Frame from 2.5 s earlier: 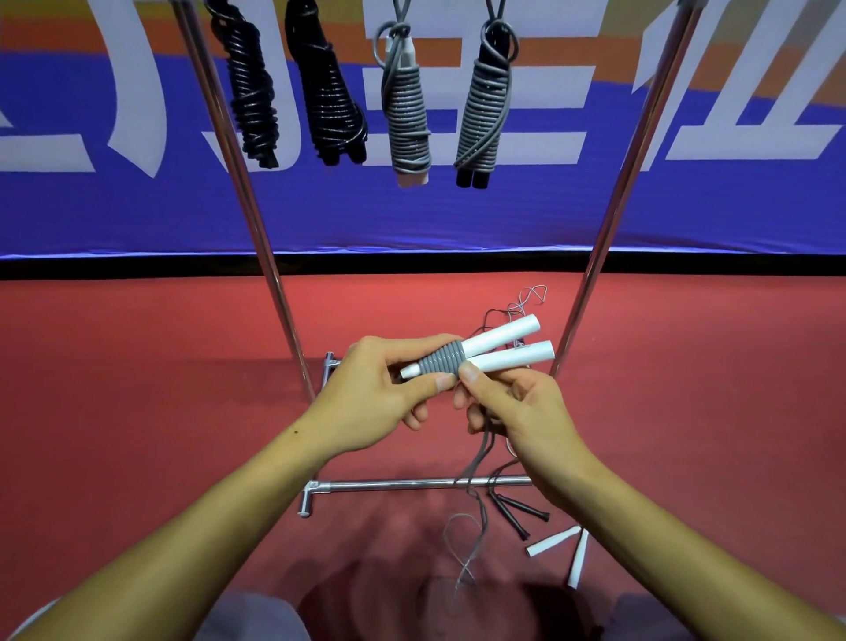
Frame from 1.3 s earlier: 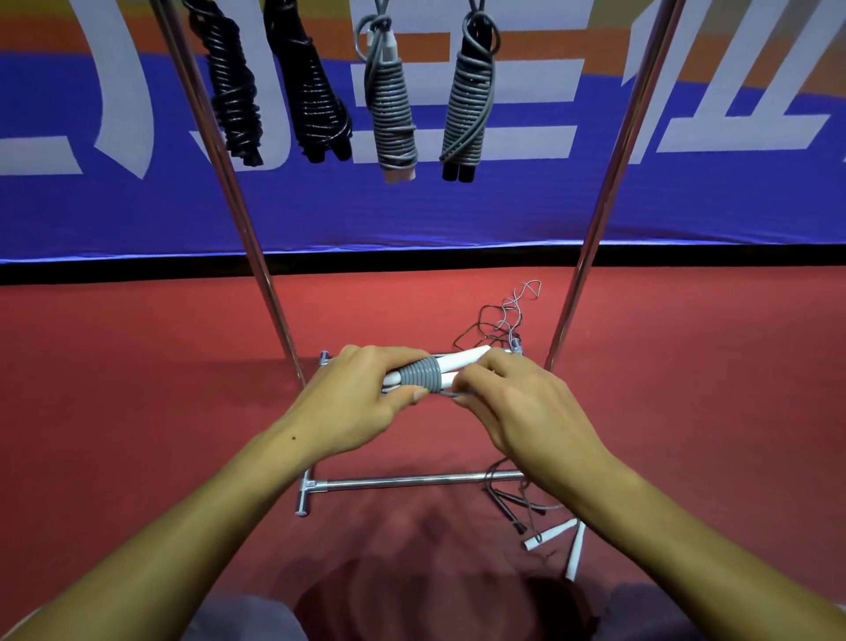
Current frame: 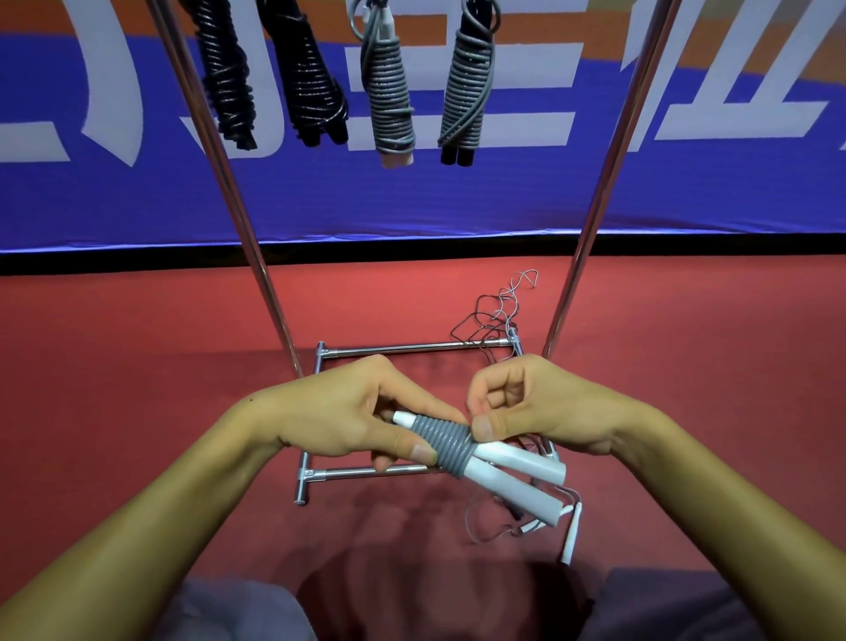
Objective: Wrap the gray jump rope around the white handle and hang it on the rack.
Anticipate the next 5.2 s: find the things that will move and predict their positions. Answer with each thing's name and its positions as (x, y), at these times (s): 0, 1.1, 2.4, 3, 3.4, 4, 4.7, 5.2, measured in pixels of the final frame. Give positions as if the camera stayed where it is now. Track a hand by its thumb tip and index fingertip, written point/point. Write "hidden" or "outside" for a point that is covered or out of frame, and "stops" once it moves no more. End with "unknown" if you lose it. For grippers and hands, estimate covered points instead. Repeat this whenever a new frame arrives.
gray jump rope with white handles: (471, 453) (461, 334) (443, 321) (430, 343) (427, 344) (432, 356) (447, 406) (466, 434)
left hand: (428, 449)/(466, 423) (425, 351)/(436, 313) (420, 345)/(430, 296) (416, 357)/(430, 308) (412, 359)/(427, 315) (414, 370)/(431, 332) (431, 415)/(457, 382) (431, 438)/(470, 403)
right hand: (470, 434)/(482, 424) (457, 352)/(445, 352) (459, 363)/(460, 369) (465, 386)/(464, 382) (465, 381)/(464, 377) (464, 376)/(480, 378) (456, 409)/(470, 399) (471, 420)/(483, 406)

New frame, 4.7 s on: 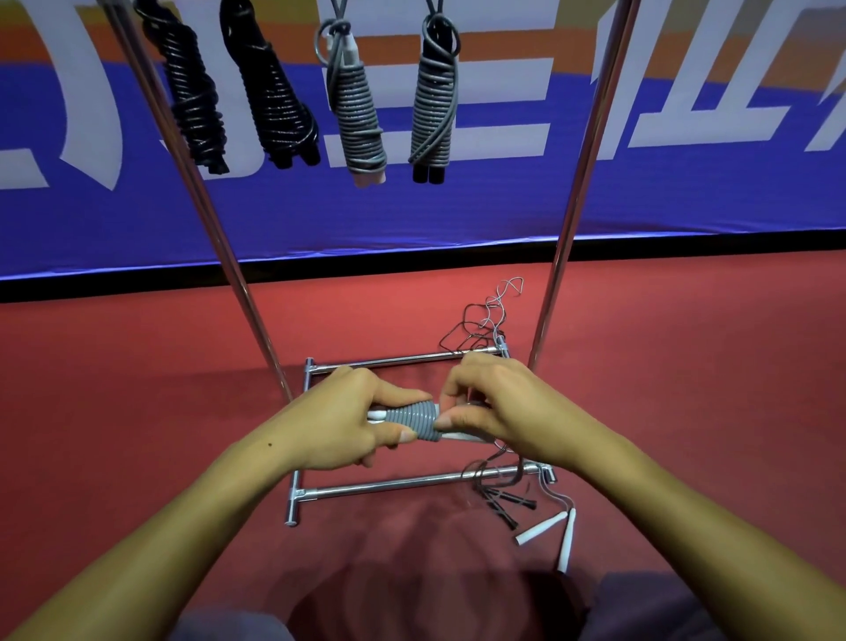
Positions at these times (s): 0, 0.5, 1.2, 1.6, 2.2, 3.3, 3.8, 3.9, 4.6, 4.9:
gray jump rope with white handles: (427, 420) (445, 448) (443, 402) (445, 350) (438, 343) (419, 348) (413, 362) (410, 367) (413, 398) (416, 406)
left hand: (412, 430)/(437, 396) (410, 454)/(447, 416) (399, 408)/(423, 387) (406, 373)/(417, 341) (416, 372)/(413, 313) (405, 379)/(420, 318) (406, 386)/(421, 324) (402, 389)/(421, 329) (398, 420)/(393, 393) (402, 428)/(398, 398)
right hand: (436, 423)/(449, 412) (449, 434)/(460, 419) (448, 365)/(458, 375) (457, 363)/(442, 361) (438, 345)/(459, 382) (451, 370)/(447, 375) (449, 391)/(460, 387) (446, 391)/(461, 390) (434, 401)/(447, 394) (435, 407)/(461, 401)

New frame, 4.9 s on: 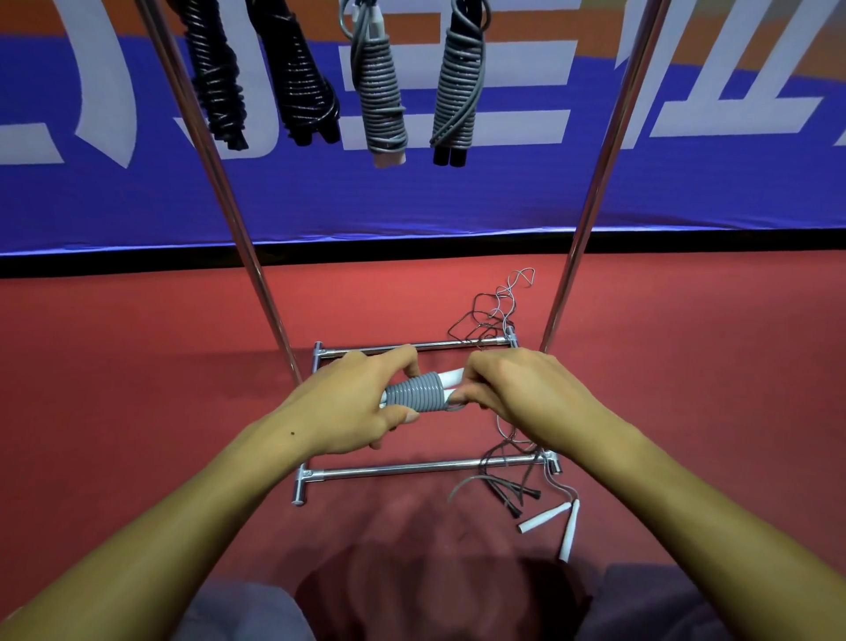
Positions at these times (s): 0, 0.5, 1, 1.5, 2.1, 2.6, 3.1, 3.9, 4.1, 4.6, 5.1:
gray jump rope with white handles: (430, 391) (433, 403) (438, 445) (435, 434) (447, 404) (446, 352) (446, 328) (428, 315) (426, 321) (424, 328) (426, 344)
left hand: (415, 412)/(412, 382) (417, 421)/(416, 392) (414, 455)/(426, 428) (398, 440)/(431, 410) (399, 409)/(437, 369) (403, 369)/(426, 329) (420, 349)/(429, 308) (406, 334)/(410, 299) (407, 339)/(410, 301) (406, 346)/(410, 310) (413, 357)/(420, 323)
right hand: (449, 393)/(475, 388) (454, 408)/(460, 397) (458, 446)/(464, 429) (452, 415)/(459, 417) (461, 354)/(467, 375) (481, 361)/(451, 342) (459, 335)/(479, 370) (465, 347)/(462, 361) (467, 348)/(456, 364) (467, 360)/(473, 361) (466, 379)/(472, 368)

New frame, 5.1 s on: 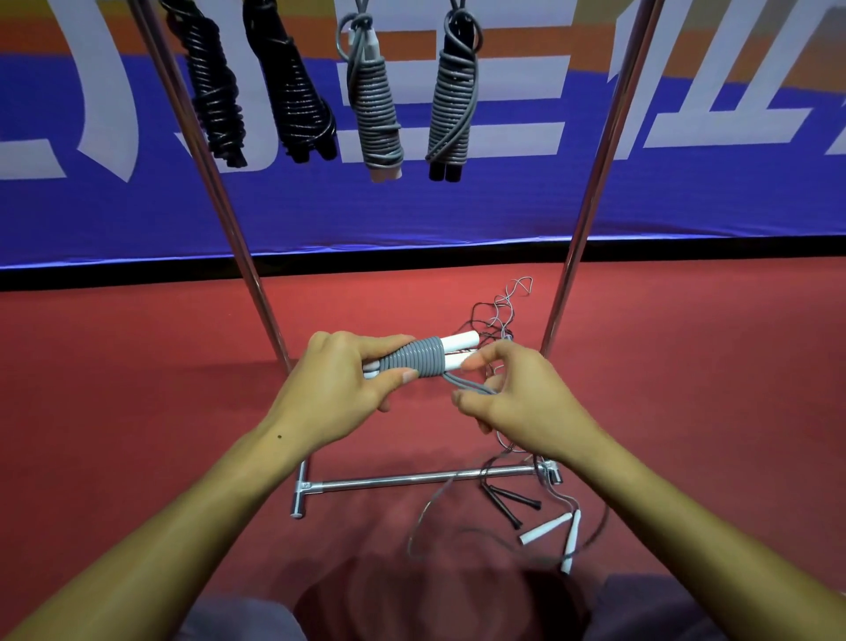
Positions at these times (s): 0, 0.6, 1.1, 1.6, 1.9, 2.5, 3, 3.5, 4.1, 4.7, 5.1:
gray jump rope with white handles: (423, 357) (419, 386) (424, 432) (426, 447) (436, 430) (431, 394) (430, 345) (438, 337) (423, 329) (425, 344) (416, 370)
left hand: (410, 370)/(417, 335) (406, 395)/(424, 368) (403, 438)/(429, 410) (396, 446)/(431, 417) (394, 431)/(430, 395) (385, 400)/(415, 361) (397, 362)/(411, 325) (416, 359)/(420, 319) (400, 347)/(403, 310) (408, 359)/(412, 322) (399, 380)/(410, 352)
right hand: (463, 391)/(469, 380) (451, 396)/(452, 382) (455, 438)/(474, 424) (461, 433)/(460, 416) (464, 402)/(467, 402) (460, 381)/(457, 371) (452, 357)/(455, 373) (467, 330)/(494, 375) (461, 350)/(459, 360) (463, 372)/(469, 380) (455, 387)/(466, 384)

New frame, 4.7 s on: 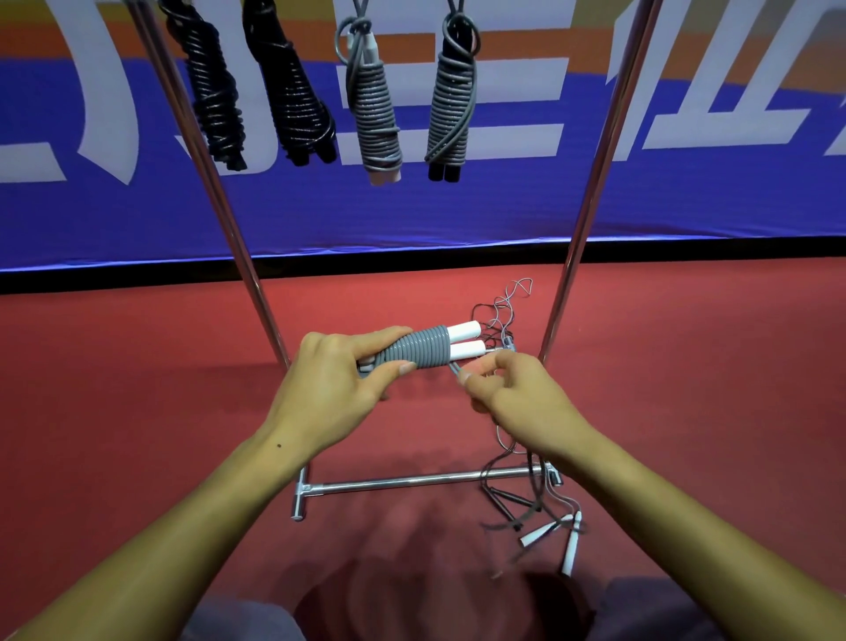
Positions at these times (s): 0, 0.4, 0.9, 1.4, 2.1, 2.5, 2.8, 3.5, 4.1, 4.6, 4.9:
gray jump rope with white handles: (424, 346) (416, 372) (410, 395) (416, 424) (433, 442) (426, 435) (421, 406) (433, 348) (434, 336) (429, 335) (433, 346)
left hand: (408, 361)/(411, 324) (399, 382)/(410, 354) (394, 402)/(413, 378) (394, 427)/(421, 404) (390, 440)/(427, 409) (380, 432)/(419, 401) (376, 407)/(410, 375) (398, 365)/(413, 332) (406, 353)/(413, 321) (405, 352)/(409, 323) (411, 360)/(415, 332)
right hand: (463, 374)/(469, 382) (454, 389)/(466, 386) (439, 410)/(454, 397) (454, 422)/(458, 420) (472, 413)/(470, 409) (483, 418)/(474, 410) (478, 377)/(465, 379) (466, 347)/(447, 337) (463, 348)/(463, 348) (470, 353)/(470, 362) (470, 371)/(483, 390)

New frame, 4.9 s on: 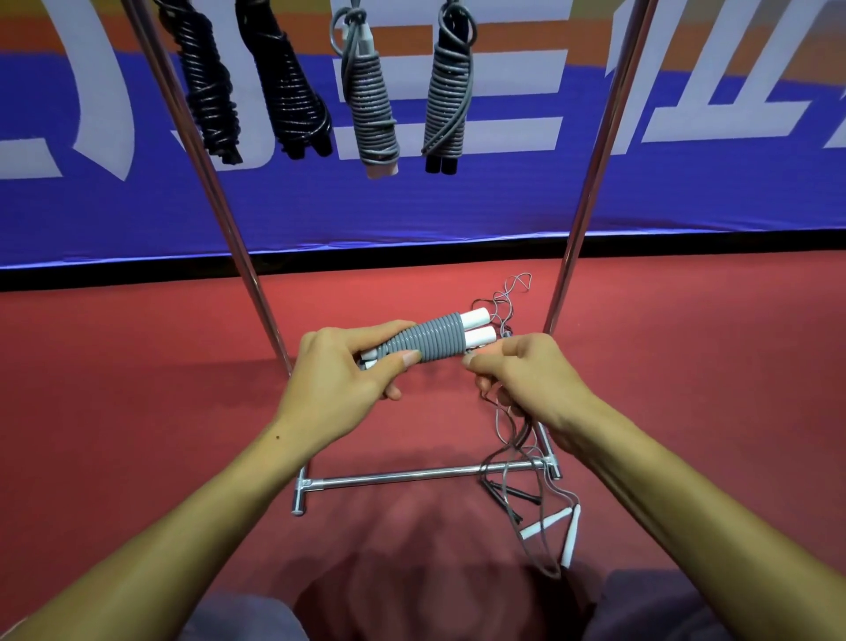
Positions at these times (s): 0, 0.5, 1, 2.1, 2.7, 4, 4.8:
gray jump rope with white handles: (431, 340) (425, 346) (410, 389) (417, 430) (410, 444) (429, 343) (426, 334)
left hand: (408, 354)/(412, 326) (407, 358)/(413, 333) (390, 394)/(405, 382) (394, 430)/(419, 415) (386, 439)/(412, 425) (386, 355)/(410, 337) (398, 348)/(403, 323)
right hand: (468, 365)/(480, 383) (472, 361)/(493, 363) (469, 409)/(470, 395) (460, 435)/(471, 422) (458, 434)/(467, 429) (469, 354)/(447, 351) (462, 340)/(455, 340)

